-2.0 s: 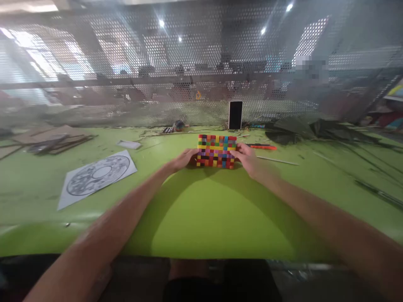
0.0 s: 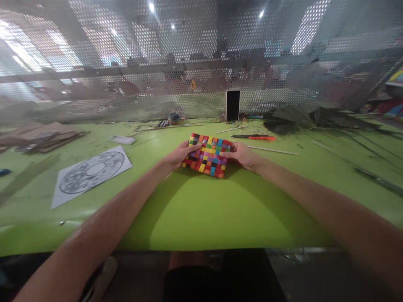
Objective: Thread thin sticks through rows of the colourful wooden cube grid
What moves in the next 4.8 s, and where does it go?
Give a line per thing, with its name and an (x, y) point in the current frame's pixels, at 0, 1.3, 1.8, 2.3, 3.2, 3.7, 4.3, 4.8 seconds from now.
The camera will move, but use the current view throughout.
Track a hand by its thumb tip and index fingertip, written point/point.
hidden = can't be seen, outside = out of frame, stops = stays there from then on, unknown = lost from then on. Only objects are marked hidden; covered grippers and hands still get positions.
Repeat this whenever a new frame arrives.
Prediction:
colourful wooden cube grid: (208, 156) (210, 159) (209, 156) (210, 152) (209, 153) (211, 154) (212, 154) (217, 154)
left hand: (203, 146)/(202, 146) (207, 148)/(206, 149) (205, 146)/(203, 146) (195, 146)/(204, 146) (202, 147)/(198, 155) (209, 150)/(206, 150) (212, 148)/(208, 145) (218, 149)/(213, 148)

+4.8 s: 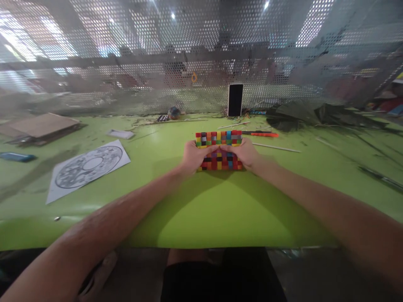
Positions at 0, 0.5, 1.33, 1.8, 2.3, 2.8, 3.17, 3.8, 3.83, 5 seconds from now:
colourful wooden cube grid: (219, 150) (216, 139) (215, 134) (220, 133) (217, 137) (204, 141) (206, 146) (196, 133) (194, 132) (193, 139)
left hand: (220, 145)/(214, 144) (192, 123)/(204, 128) (206, 140)/(206, 131) (230, 150)/(226, 125) (217, 135)/(209, 124) (214, 135)/(214, 136) (208, 133)/(207, 141) (187, 125)/(189, 128) (184, 124)/(187, 127) (194, 134)/(189, 132)
right hand: (219, 146)/(220, 143) (224, 139)/(220, 137) (227, 143)/(223, 129) (211, 165)/(228, 125) (220, 156)/(232, 125) (217, 166)/(217, 133) (213, 163)/(214, 136) (229, 144)/(229, 138) (233, 139)/(233, 137) (245, 137)/(241, 138)

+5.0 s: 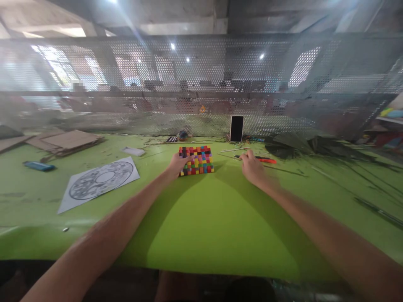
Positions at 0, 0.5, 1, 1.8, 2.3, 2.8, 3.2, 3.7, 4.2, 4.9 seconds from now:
colourful wooden cube grid: (196, 160) (198, 160) (199, 161) (202, 162) (204, 164) (202, 161) (213, 165) (215, 166) stops
long thin wooden stick: (268, 167) (260, 162) (251, 161) (243, 160) (244, 163) (246, 159) (250, 161) (253, 161) (266, 156) (260, 159)
left hand: (197, 156)/(193, 154) (198, 156)/(194, 154) (201, 157)/(196, 156) (203, 159)/(199, 157) (206, 159)/(202, 158) (204, 159)/(199, 157) (216, 166)/(211, 160) (217, 169)/(213, 164) stops
right hand: (244, 161)/(240, 161) (237, 161)/(237, 163) (236, 161)/(235, 163) (234, 163)/(233, 164) (230, 166)/(230, 168) (233, 163)/(232, 164) (222, 166)/(228, 163) (220, 168)/(230, 163) stops

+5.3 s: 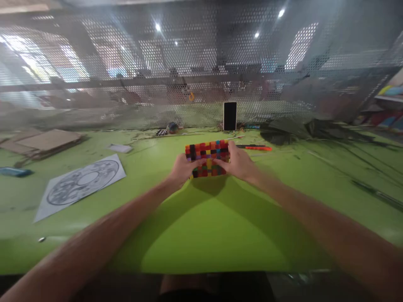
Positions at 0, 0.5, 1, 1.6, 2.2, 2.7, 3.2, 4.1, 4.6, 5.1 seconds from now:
left hand: (208, 159)/(206, 153) (208, 161)/(206, 159) (211, 162)/(209, 158) (205, 157)/(203, 153) (206, 159)/(203, 155) (205, 159)/(203, 154) (204, 160)/(204, 154) (210, 163)/(211, 161) unknown
right hand: (213, 159)/(222, 149) (217, 159)/(224, 150) (216, 162)/(221, 149) (218, 152)/(228, 156) (218, 153)/(224, 147) (214, 159)/(219, 152) (213, 159)/(221, 153) (212, 160)/(223, 138) stops

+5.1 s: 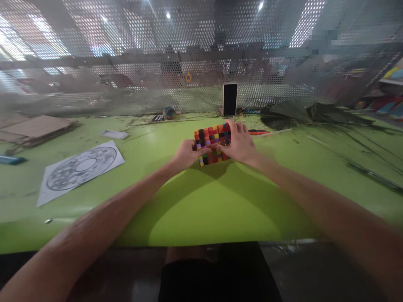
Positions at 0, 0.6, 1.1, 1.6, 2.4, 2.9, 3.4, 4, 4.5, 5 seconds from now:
colourful wooden cube grid: (213, 145) (214, 146) (214, 146) (215, 148) (216, 150) (215, 146) (215, 144) (213, 144) (213, 144) (200, 137)
long thin wooden stick: (246, 138) (247, 138) (245, 139) (248, 139) (245, 144) (243, 142) (242, 141) (241, 143) (241, 145) (231, 139)
left hand: (213, 151)/(208, 151) (211, 150)/(206, 155) (212, 150)/(210, 149) (213, 151)/(209, 153) (212, 152)/(209, 155) (207, 146)/(207, 151) (206, 143)/(207, 147) (205, 144)/(204, 148) (206, 146)/(206, 147) (191, 134)/(192, 133)
right hand: (214, 145)/(224, 121) (214, 145)/(223, 126) (214, 146)/(223, 124) (215, 147)/(223, 127) (213, 149)/(221, 130) (221, 137)/(228, 119) (221, 138)/(225, 124) (230, 135)/(233, 139) (230, 135)/(230, 141) (228, 139)/(231, 144)

